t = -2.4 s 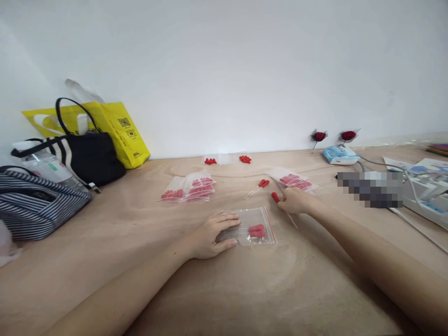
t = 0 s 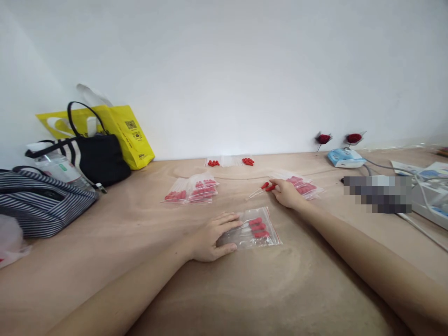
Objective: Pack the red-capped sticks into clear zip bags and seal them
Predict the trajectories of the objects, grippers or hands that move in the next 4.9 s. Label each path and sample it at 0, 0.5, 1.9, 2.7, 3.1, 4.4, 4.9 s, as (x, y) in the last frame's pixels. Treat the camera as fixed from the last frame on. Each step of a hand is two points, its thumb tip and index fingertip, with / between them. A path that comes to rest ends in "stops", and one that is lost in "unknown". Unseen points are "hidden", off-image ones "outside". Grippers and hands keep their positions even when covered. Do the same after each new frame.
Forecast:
red-capped clear stick: (263, 192) (269, 201) (283, 214) (257, 220) hidden hidden hidden
red-capped clear stick: (258, 190) (258, 190) (258, 190) (258, 190) (258, 190) (281, 209) (251, 213)
left hand: (235, 249)/(244, 224) (235, 248)/(244, 224) (235, 247)/(246, 224) (236, 248)/(247, 221) (235, 248)/(246, 222) (232, 241)/(237, 220) (232, 241)/(237, 218)
right hand: (275, 191)/(267, 184) (278, 199)/(273, 196) (288, 212)/(286, 217) (264, 218)/(267, 213) (269, 203)/(268, 203) (291, 208)/(285, 211) (263, 209)/(263, 201)

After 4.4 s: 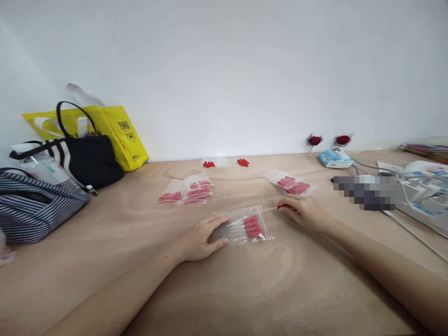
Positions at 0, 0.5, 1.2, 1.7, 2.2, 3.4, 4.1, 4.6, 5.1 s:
clear zip bag of red-capped sticks: (246, 227) (242, 224) (240, 224) (243, 221) (238, 204) (239, 198) stops
red-capped clear stick: (273, 208) (245, 212) hidden hidden hidden hidden hidden hidden hidden
left hand: (226, 241)/(232, 220) (226, 241)/(232, 218) (226, 240)/(233, 217) (223, 222)/(229, 209) (241, 222)/(240, 214) (227, 211)/(230, 212) (229, 210)/(233, 210) (228, 208)/(232, 207) (230, 206)/(233, 204)
right hand: (283, 208)/(278, 210) (256, 209)/(257, 202) (250, 211)/(245, 203) (260, 216)/(263, 213) (255, 211)/(258, 215) (257, 210)/(258, 213) (234, 209)/(238, 212) (240, 207)/(244, 210) (238, 206)/(238, 209)

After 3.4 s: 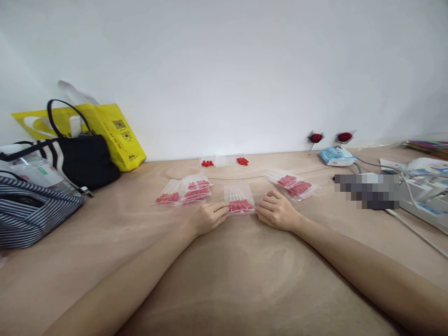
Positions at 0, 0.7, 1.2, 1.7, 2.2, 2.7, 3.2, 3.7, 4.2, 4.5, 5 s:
clear zip bag of red-capped sticks: (239, 200) (238, 198) (236, 198) (237, 197) (235, 197) (237, 197) (234, 199) (236, 192) (240, 183) stops
clear zip bag of red-capped sticks: (285, 179) (285, 179) (285, 179) (285, 179) (285, 179) (285, 179) (285, 179) (285, 179) (285, 181) (284, 182) (255, 214)
left hand: (226, 213)/(229, 213) (228, 212)/(232, 211) (227, 210)/(232, 208) (229, 208)/(232, 206) (227, 209)/(229, 209) (231, 211)/(237, 210) (229, 210)/(232, 211) (228, 200)/(231, 202) (237, 208)/(242, 204) (236, 211)/(240, 209) (242, 240)/(244, 225)
right hand: (257, 211)/(259, 214) (233, 211)/(238, 213) (239, 208)/(244, 211) (238, 208)/(238, 210) (238, 206)/(241, 210) (236, 209)/(240, 213) (251, 204)/(254, 207) (283, 191)/(284, 190) (301, 184)/(295, 183) (292, 181)/(292, 183) (259, 228)/(259, 229)

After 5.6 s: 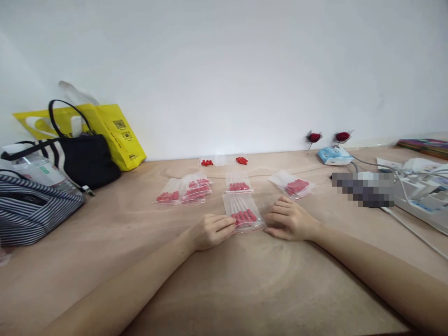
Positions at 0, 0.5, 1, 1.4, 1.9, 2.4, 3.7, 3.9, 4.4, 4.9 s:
clear zip bag of red-capped sticks: (242, 212) (240, 209) (240, 207) (241, 206) (241, 204) (240, 205) (235, 204) (235, 205) stops
left hand: (233, 231)/(237, 229) (229, 225)/(232, 224) (229, 222)/(232, 223) (229, 219)/(230, 222) (229, 218)/(234, 219) (228, 219)/(232, 219) (232, 217)/(237, 217) (231, 217)/(233, 218) stops
right hand: (268, 230)/(266, 222) (263, 220)/(261, 221) (258, 217)/(258, 219) (260, 216)/(260, 219) (237, 218)/(239, 221) (244, 216)/(244, 218) (248, 212)/(248, 215) (254, 212)/(252, 214) (247, 215)/(245, 216) (255, 213)/(255, 217)

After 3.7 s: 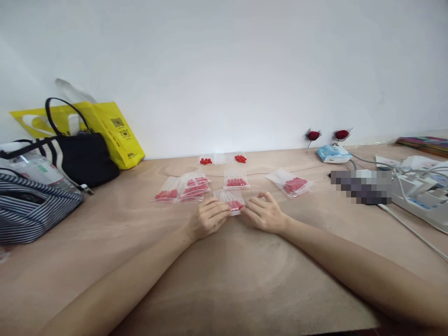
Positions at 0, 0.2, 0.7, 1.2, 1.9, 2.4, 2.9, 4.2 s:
clear zip bag of red-capped sticks: (231, 202) (232, 202) (233, 202) (235, 203) (274, 192) (251, 176) stops
clear zip bag of red-capped sticks: (289, 182) (289, 182) (289, 182) (289, 182) (289, 182) (289, 182) (286, 183) (236, 209)
left hand: (229, 215)/(234, 215) (228, 214)/(230, 216) (230, 214)/(229, 218) (227, 216)/(227, 217) (226, 227)/(235, 212) stops
right hand: (245, 210)/(244, 212) (250, 210)/(249, 212) (243, 213)/(242, 214) (251, 210)/(252, 214) (291, 201)/(290, 204) (262, 179)/(260, 182) (289, 180)/(298, 180) (258, 225)/(255, 217)

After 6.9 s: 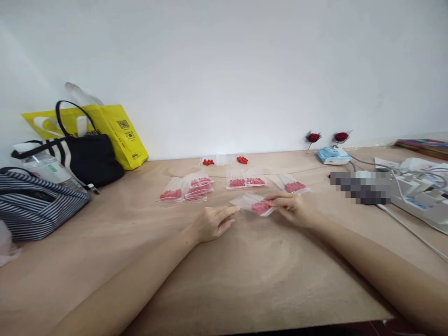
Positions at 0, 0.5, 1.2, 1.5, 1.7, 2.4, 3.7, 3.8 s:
clear zip bag of red-capped sticks: (253, 204) (275, 176) (266, 180) stops
clear zip bag of red-capped sticks: (290, 184) (289, 184) (289, 184) (310, 202) (297, 202) (237, 202) (233, 201) (234, 200)
left hand: (232, 221)/(239, 212) (232, 215)/(235, 205) (232, 215)/(235, 205) (231, 215)/(234, 206) (231, 215)/(234, 206) (228, 216)/(233, 214) (226, 215)/(228, 215) (226, 214)/(228, 215)
right hand: (273, 207)/(265, 208) (281, 171)/(278, 174) (292, 186)/(299, 189) (316, 202)/(321, 206) unknown

